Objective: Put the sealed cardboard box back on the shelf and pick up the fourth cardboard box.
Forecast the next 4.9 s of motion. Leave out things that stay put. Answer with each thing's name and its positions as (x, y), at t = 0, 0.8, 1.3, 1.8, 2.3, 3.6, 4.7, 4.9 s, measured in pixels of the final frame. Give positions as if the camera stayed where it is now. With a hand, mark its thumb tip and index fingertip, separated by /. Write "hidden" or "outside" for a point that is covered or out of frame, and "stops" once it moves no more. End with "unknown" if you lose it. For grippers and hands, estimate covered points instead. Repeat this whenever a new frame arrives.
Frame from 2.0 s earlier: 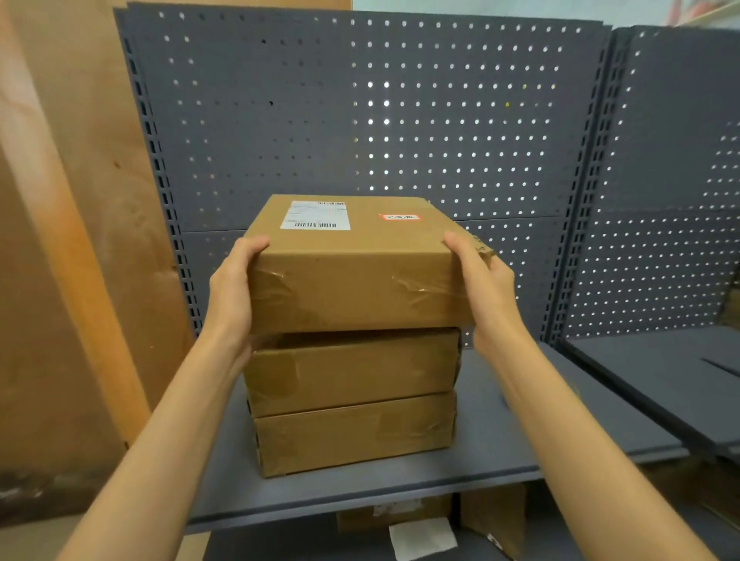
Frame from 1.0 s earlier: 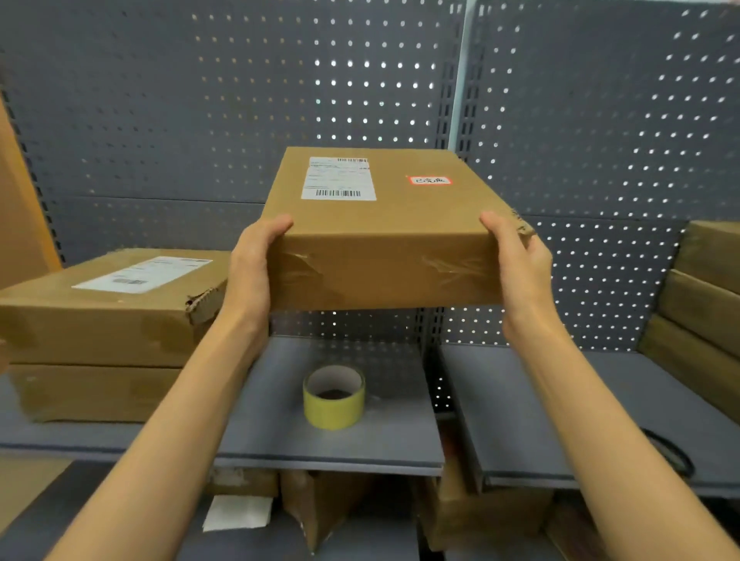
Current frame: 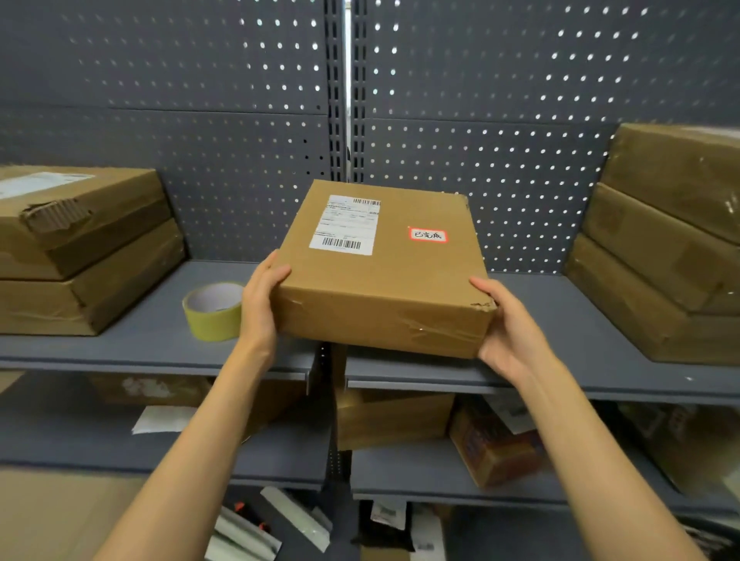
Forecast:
cardboard box with white label and red sticker: (385, 264) (382, 216) (371, 271) (376, 283) stops
yellowish roll of clear tape: (215, 311) (215, 311) (215, 311) (215, 311) (215, 311) (215, 311) (221, 306) (220, 274)
left hand: (292, 255)/(293, 249) (299, 256)/(308, 246) (294, 282)/(309, 283) (303, 275)/(314, 283) (300, 308)/(306, 271) (293, 306)/(301, 278) (237, 307)/(229, 298) (227, 273)/(212, 273)
right hand: (465, 281)/(446, 278) (471, 244)/(496, 228) (443, 288)/(447, 278) (442, 288)/(440, 289) (340, 289)/(347, 255) (305, 297)/(304, 286) (326, 282)/(318, 283) (305, 270)/(297, 267)

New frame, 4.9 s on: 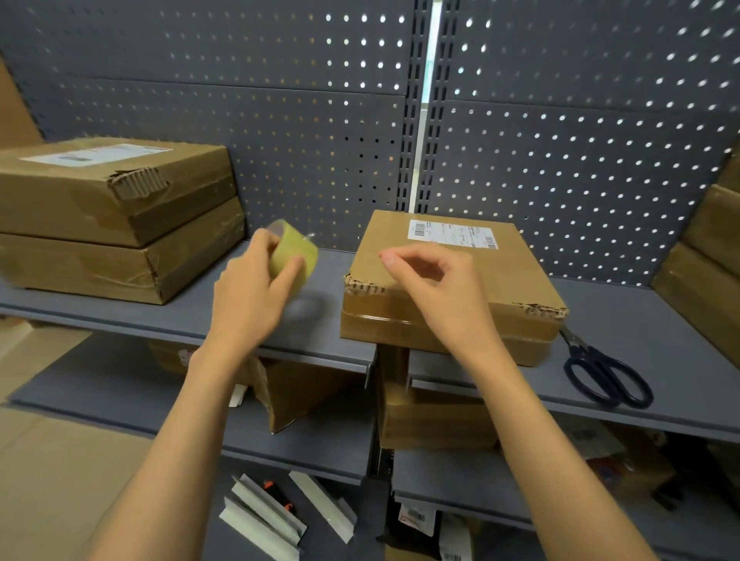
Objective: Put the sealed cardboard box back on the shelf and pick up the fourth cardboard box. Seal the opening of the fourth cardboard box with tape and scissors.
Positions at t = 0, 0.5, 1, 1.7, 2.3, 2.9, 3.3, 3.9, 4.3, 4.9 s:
yellowish roll of clear tape: (289, 254) (323, 293) (377, 313) (374, 328) (365, 341) (359, 363) (354, 363) (363, 342) (367, 341) (361, 339)
left hand: (298, 253)/(283, 252) (333, 266)/(335, 267) (388, 295)/(384, 293) (385, 308)/(383, 311) (374, 317)/(386, 325) (369, 332)/(383, 339) (362, 313)/(381, 338) (367, 295)/(386, 311) (373, 298)/(388, 309) (375, 305)/(382, 314)
right hand: (385, 257)/(375, 252) (337, 244)/(322, 221) (385, 258)/(382, 258) (380, 283)/(369, 278) (375, 274)/(371, 282) (369, 260)/(365, 267) (361, 227)/(357, 235) (364, 231)/(362, 242) (362, 235)/(362, 245) (370, 243)/(375, 221)

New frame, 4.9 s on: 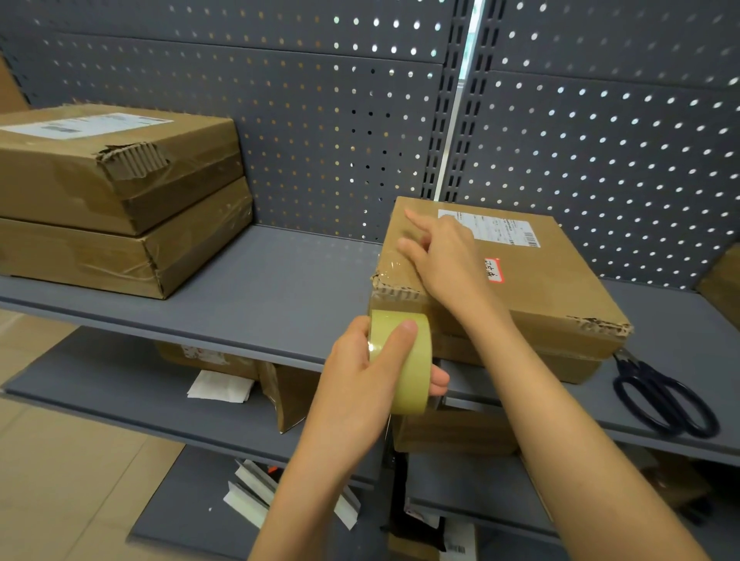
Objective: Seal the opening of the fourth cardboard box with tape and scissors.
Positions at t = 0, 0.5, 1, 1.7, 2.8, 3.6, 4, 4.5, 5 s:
yellowish roll of clear tape: (400, 361) (400, 365) (394, 414) (394, 413) (382, 409) stops
scissors with dark blue handles: (656, 391) (656, 391) (656, 391) (656, 391) (656, 391) (656, 391) (656, 391) (651, 379) (621, 312)
left hand: (413, 318)/(420, 327) (409, 330)/(428, 345) (408, 359)/(421, 384) (386, 350)/(373, 350) (371, 345)/(381, 348) (372, 342)/(376, 346) stops
right hand: (398, 237)/(403, 211) (375, 269)/(368, 245) (376, 265)/(367, 240) (376, 264)/(370, 237) (377, 262)/(369, 237) (568, 256)/(548, 246) (649, 360)/(657, 342) (635, 377)/(673, 387) (571, 326)/(605, 316)

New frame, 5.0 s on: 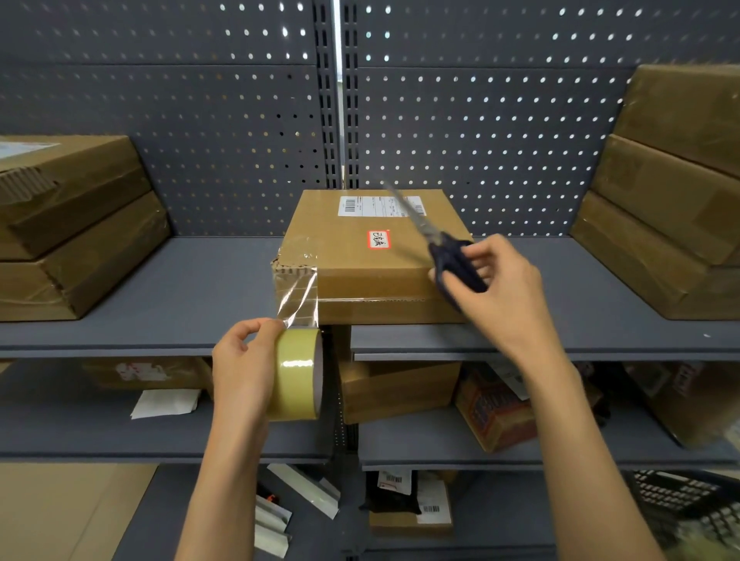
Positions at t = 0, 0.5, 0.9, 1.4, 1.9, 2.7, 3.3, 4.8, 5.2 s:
yellowish roll of clear tape: (294, 374) (294, 374) (294, 374) (292, 374) (293, 380) (327, 377) (350, 379) (337, 382) (253, 339)
scissors with dark blue handles: (443, 248) (391, 318) (360, 333) (347, 329) (351, 339) (489, 245) (508, 294) (510, 315) (510, 315)
left hand: (280, 318)/(284, 320) (280, 320)/(283, 321) (279, 320)/(285, 319) (277, 321)/(285, 323) (278, 326)/(286, 330) (311, 318)/(316, 323) (338, 318)/(343, 322) (357, 365)/(354, 368) (266, 310)/(261, 337)
right hand: (434, 271)/(456, 258) (378, 346)/(415, 321) (351, 360)/(383, 336) (349, 352)/(371, 337) (352, 360)/(374, 347) (480, 252)/(494, 254) (516, 305)/(526, 301) (337, 315)/(334, 324) (296, 274)/(289, 284)

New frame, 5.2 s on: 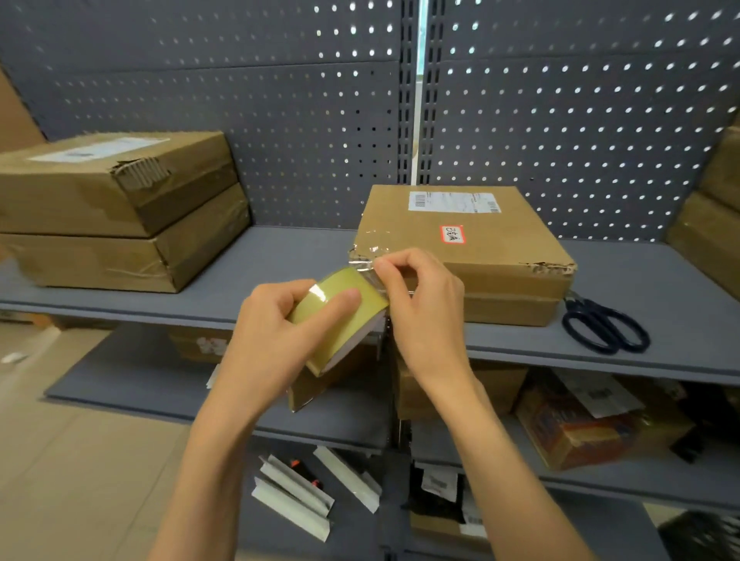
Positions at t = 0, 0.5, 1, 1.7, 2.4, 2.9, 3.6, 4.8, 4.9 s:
yellowish roll of clear tape: (338, 319) (271, 280) (265, 266) (297, 263) (292, 268) (297, 278) (298, 281) (309, 281) (309, 281)
left hand: (359, 291)/(344, 319) (274, 246)/(270, 278) (294, 238)/(271, 251) (327, 237)/(299, 247) (333, 245)/(292, 251) (332, 256)/(297, 259) (331, 253)/(328, 250) (339, 245)/(337, 253) (338, 245)/(336, 254)
right hand: (378, 262)/(371, 270) (371, 221)/(363, 228) (387, 201)/(377, 211) (409, 217)/(410, 226) (366, 219)/(374, 218) (363, 237)/(378, 219) (366, 236)/(376, 216) (599, 264)/(600, 257) (592, 288)/(600, 276)

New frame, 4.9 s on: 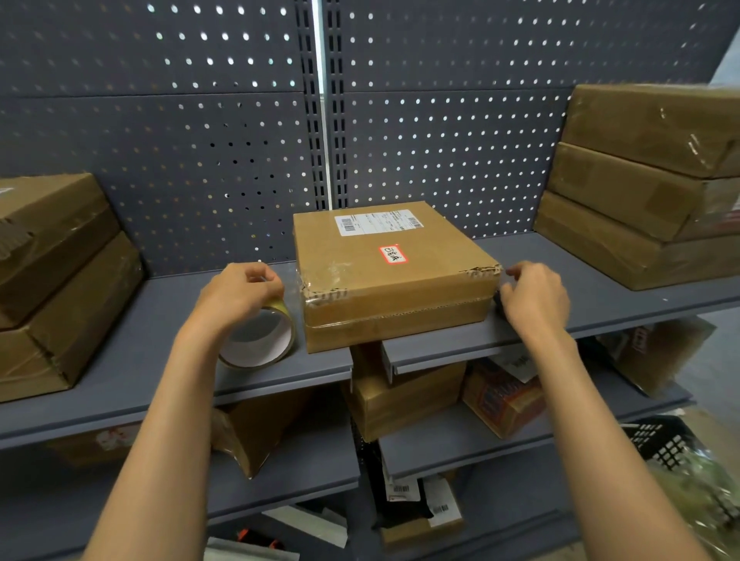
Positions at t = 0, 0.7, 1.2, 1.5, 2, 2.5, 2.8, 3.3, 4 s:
scissors with dark blue handles: (501, 296) (518, 271) (425, 245) (333, 307) (323, 351) (331, 369) (331, 367) (304, 342) (302, 338)
right hand: (512, 280)/(513, 269) (524, 280)/(544, 282) (414, 260)/(434, 256) (316, 328)/(354, 309) (305, 366)/(356, 373) (315, 382)/(364, 389) (314, 380)/(359, 389) (291, 354)/(333, 375) (293, 349)/(320, 368)

